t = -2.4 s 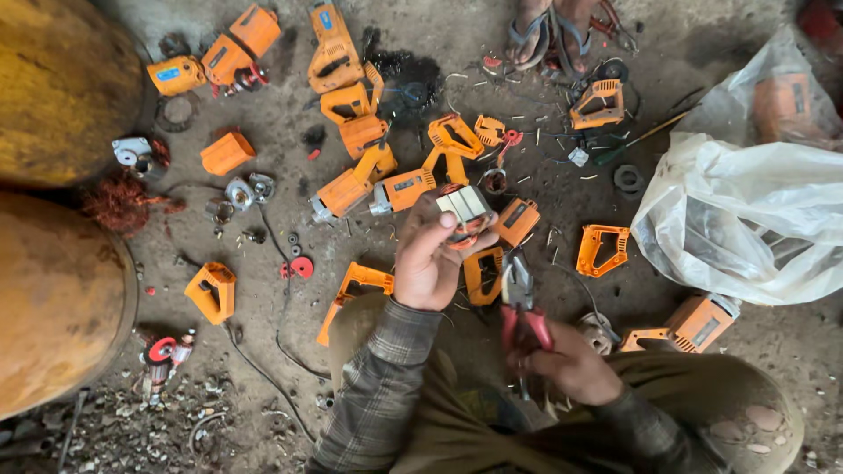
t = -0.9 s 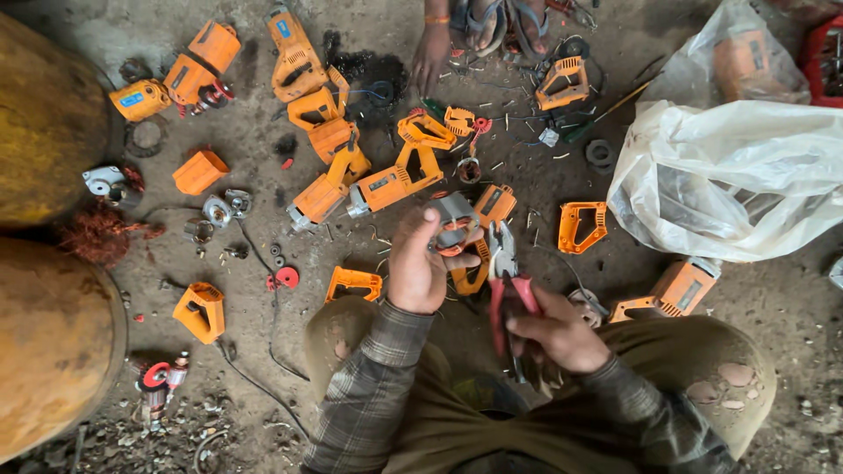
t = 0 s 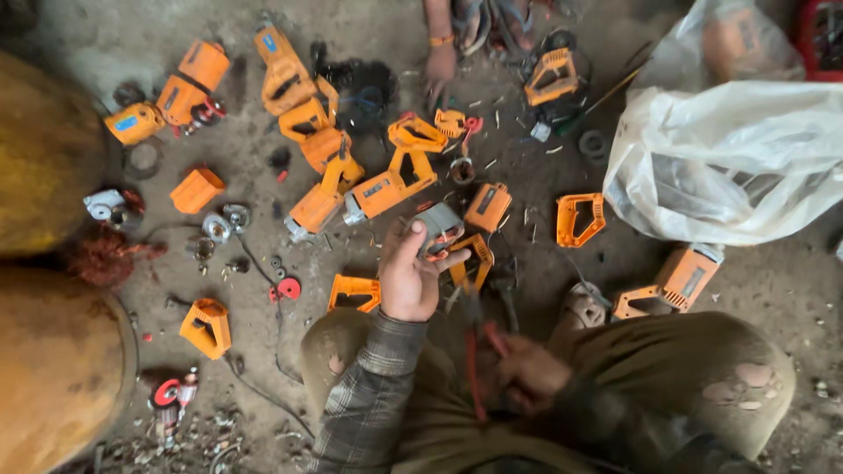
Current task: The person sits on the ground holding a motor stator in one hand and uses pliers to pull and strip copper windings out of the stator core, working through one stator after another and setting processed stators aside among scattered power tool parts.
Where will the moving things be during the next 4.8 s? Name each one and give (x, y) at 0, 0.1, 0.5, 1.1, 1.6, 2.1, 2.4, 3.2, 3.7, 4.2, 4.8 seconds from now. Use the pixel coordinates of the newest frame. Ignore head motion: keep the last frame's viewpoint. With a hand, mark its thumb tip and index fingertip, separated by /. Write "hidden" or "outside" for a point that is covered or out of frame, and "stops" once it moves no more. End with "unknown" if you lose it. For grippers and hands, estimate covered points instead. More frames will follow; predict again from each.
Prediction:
motor stator with copper windings: (439, 229) (446, 236) (446, 243) (465, 268) (463, 272) (462, 277) (472, 276) (453, 274) (459, 275) (464, 273) (470, 279)
red-handled pliers: (478, 332) (505, 290) (508, 292) (517, 305) (522, 311) (511, 326) (512, 315) (507, 318) (510, 317) (505, 310) (495, 302)
left hand: (420, 228)/(425, 212) (432, 234)/(426, 209) (463, 273)/(434, 205) (459, 290)/(470, 223) (473, 281)/(499, 234) (487, 289)/(480, 247) (480, 275)/(478, 250) (438, 255)/(452, 238) (468, 270)/(469, 248) (459, 254)/(466, 240) (468, 272)/(468, 248)
right hand: (498, 373)/(482, 334) (506, 356)/(486, 334) (530, 355)/(493, 317) (546, 343)/(518, 299) (532, 355)/(526, 332) (509, 379)/(501, 341) (503, 349)/(512, 314) (505, 358)/(497, 331) (519, 355)/(507, 305) (516, 355)/(506, 341) (506, 350)/(484, 301)

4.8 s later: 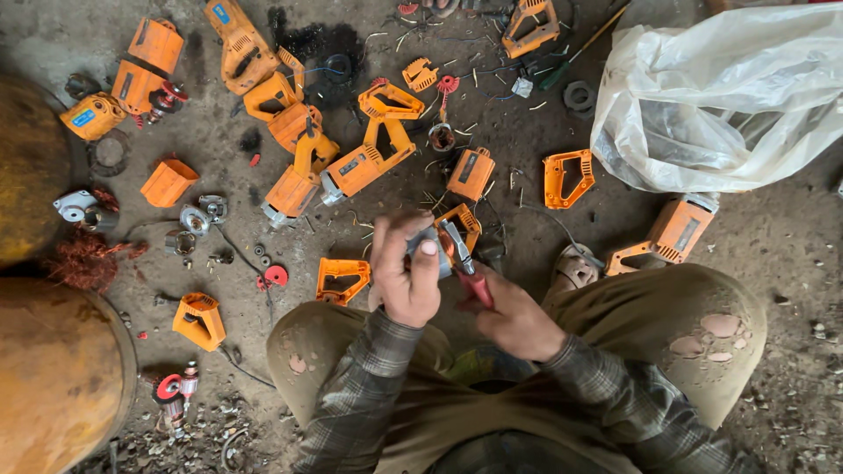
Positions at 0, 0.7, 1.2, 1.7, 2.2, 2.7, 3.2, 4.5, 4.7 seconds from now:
motor stator with copper windings: (432, 250) (429, 258) (424, 257) (474, 417) (476, 389) (456, 334) (447, 345) (449, 369) (445, 365)
red-handled pliers: (469, 270) (457, 284) (460, 285) (530, 339) (525, 332) (521, 323) (481, 364) (473, 376) (474, 371)
left hand: (428, 242)/(429, 217) (422, 250)/(424, 223) (408, 245)/(415, 226) (497, 403)/(529, 370) (492, 377)/(510, 347) (452, 318)/(467, 299) (448, 341)/(452, 315) (443, 362)/(450, 340) (439, 356)/(445, 335)
right hand: (483, 318)/(458, 269) (476, 333)/(444, 300) (479, 332)/(450, 287) (541, 366)/(524, 348) (567, 438)/(496, 356) (532, 408)/(493, 333) (494, 441)/(463, 366) (476, 435)/(474, 367) (477, 425)/(477, 362)

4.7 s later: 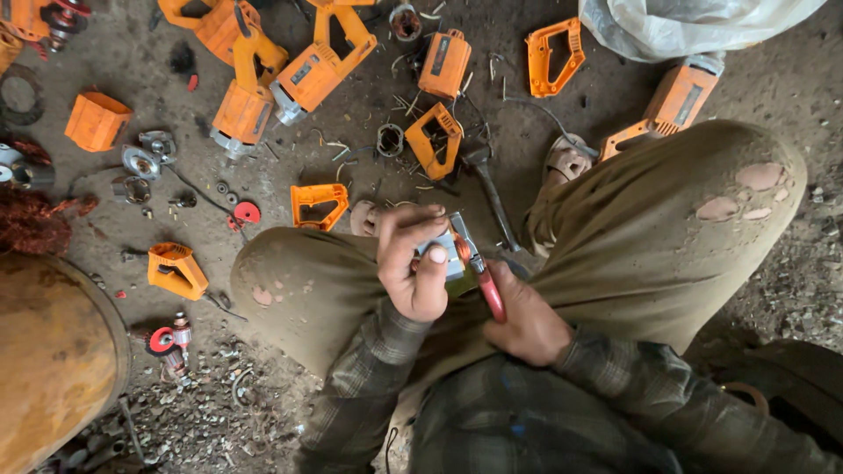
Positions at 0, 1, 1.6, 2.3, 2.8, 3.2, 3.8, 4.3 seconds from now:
motor stator with copper windings: (444, 254) (436, 232) (454, 279) (439, 221) (431, 223) (402, 213) (411, 229) (415, 220)
red-handled pliers: (479, 269) (492, 254) (551, 275) (530, 252) (512, 260) (484, 266) (510, 250) (499, 244)
left hand: (436, 245)/(440, 221) (424, 205)/(431, 202) (454, 242)/(476, 251) (434, 204)/(439, 188) (427, 211)/(431, 189) (402, 194)/(397, 181) (379, 221)/(404, 190) (422, 214)/(416, 191)
right hand: (488, 322)/(482, 260) (504, 289)/(500, 243) (615, 312)/(561, 263) (557, 304)/(531, 257) (544, 304)/(518, 250) (503, 307)/(499, 254) (541, 295)/(522, 229) (530, 286)/(514, 221)

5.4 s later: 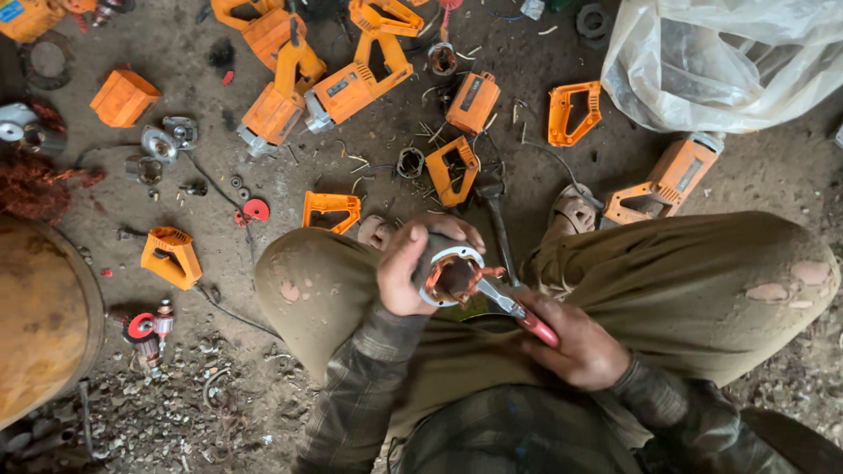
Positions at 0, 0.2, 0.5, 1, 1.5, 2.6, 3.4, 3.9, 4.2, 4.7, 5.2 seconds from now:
motor stator with copper windings: (449, 273) (451, 277) (446, 274) (449, 265) (442, 259) (423, 255) (421, 267) (410, 274) (408, 268) (396, 266) (408, 252)
red-handled pliers: (522, 315) (522, 317) (518, 317) (520, 299) (523, 293) (513, 297) (468, 284) (458, 292) (450, 286) (446, 285) (480, 280)
left hand: (411, 229)/(454, 237) (414, 229)/(458, 240) (410, 226)/(454, 235) (431, 246)/(458, 231) (427, 249)/(449, 213) (436, 292)/(396, 196) (425, 291)/(406, 243) (416, 295)/(394, 253) (411, 288)/(387, 246) (403, 285)/(377, 244) (371, 234)/(392, 212)
right hand: (526, 348)/(512, 291) (531, 353)/(510, 300) (535, 359)/(506, 312) (542, 332)/(522, 282) (532, 331)/(518, 288) (518, 344)/(500, 322) (481, 355)/(463, 316) (478, 366)/(454, 298) (471, 350)/(457, 284) (454, 344)/(444, 286) (500, 329)/(483, 268)

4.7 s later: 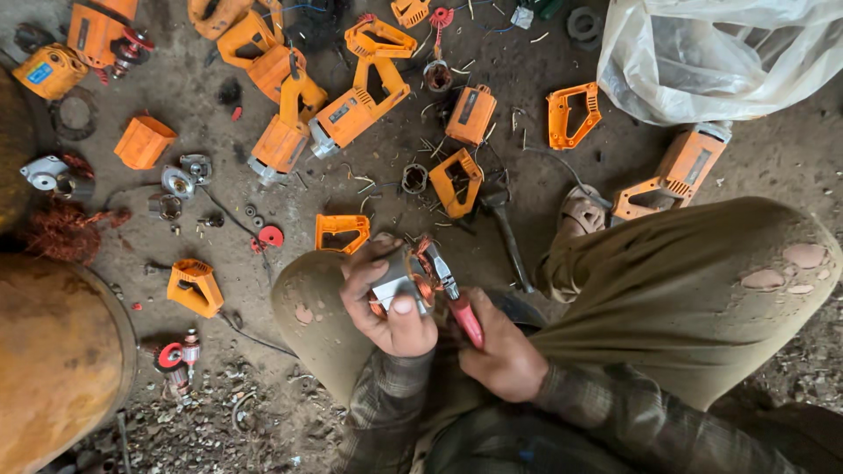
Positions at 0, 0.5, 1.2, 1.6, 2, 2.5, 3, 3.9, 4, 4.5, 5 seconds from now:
motor stator with copper windings: (399, 280) (412, 266) (425, 262) (433, 270) (417, 268) (425, 269) (411, 275) (414, 253) (414, 250) (433, 239) (433, 232)
red-handled pliers: (453, 295) (487, 287) (491, 313) (496, 289) (480, 294) (473, 296) (469, 296) (469, 277) (468, 278) (475, 262) (480, 257)
left hand: (406, 299)/(379, 261) (375, 251)/(394, 229) (392, 250)/(406, 225) (427, 271)/(427, 243) (414, 269)/(409, 240) (429, 281)/(414, 248) (414, 283)/(403, 252) (407, 253)/(403, 227) (417, 254)/(407, 224) (413, 222)/(419, 206) (410, 212)/(418, 197)
right hand: (465, 353)/(451, 296) (510, 335)/(489, 276) (519, 367)/(492, 327) (529, 359)/(493, 317) (502, 352)/(488, 294) (496, 357)/(493, 289) (479, 350)/(477, 286) (480, 325)/(475, 274) (477, 328)/(470, 275) (479, 304)/(481, 257) (489, 308)/(491, 256)

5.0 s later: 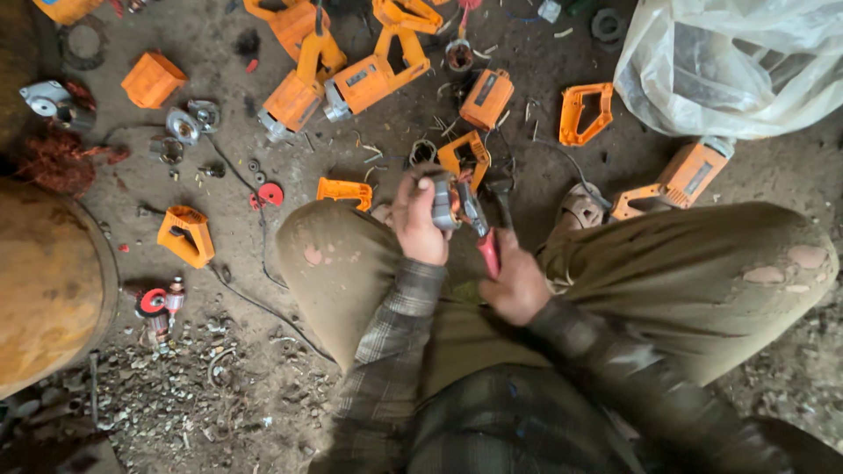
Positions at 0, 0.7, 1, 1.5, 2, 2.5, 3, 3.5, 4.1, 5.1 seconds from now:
motor stator with copper windings: (443, 201) (489, 261) (485, 266) (488, 262) (485, 269) (487, 262) (492, 255) (498, 258) (497, 258) (486, 264)
red-handled pliers: (483, 234) (533, 293) (529, 293) (532, 299) (540, 302) (545, 294) (541, 286) (541, 286) (540, 289) (545, 276)
left hand: (423, 179)/(432, 165) (491, 284)/(487, 235) (487, 294)/(479, 239) (495, 291)/(488, 230) (490, 304)/(489, 242) (495, 301)/(491, 233) (499, 297)/(494, 229) (505, 287)/(491, 221) (507, 284)/(495, 221) (500, 286)/(496, 228)
right hand: (486, 284)/(495, 235) (549, 342)/(538, 290) (547, 339)/(531, 288) (547, 367)/(524, 318) (567, 352)/(543, 305) (570, 346)/(545, 295) (563, 348)/(539, 297) (566, 337)/(541, 290) (533, 329)/(542, 304) (545, 285)/(551, 250)

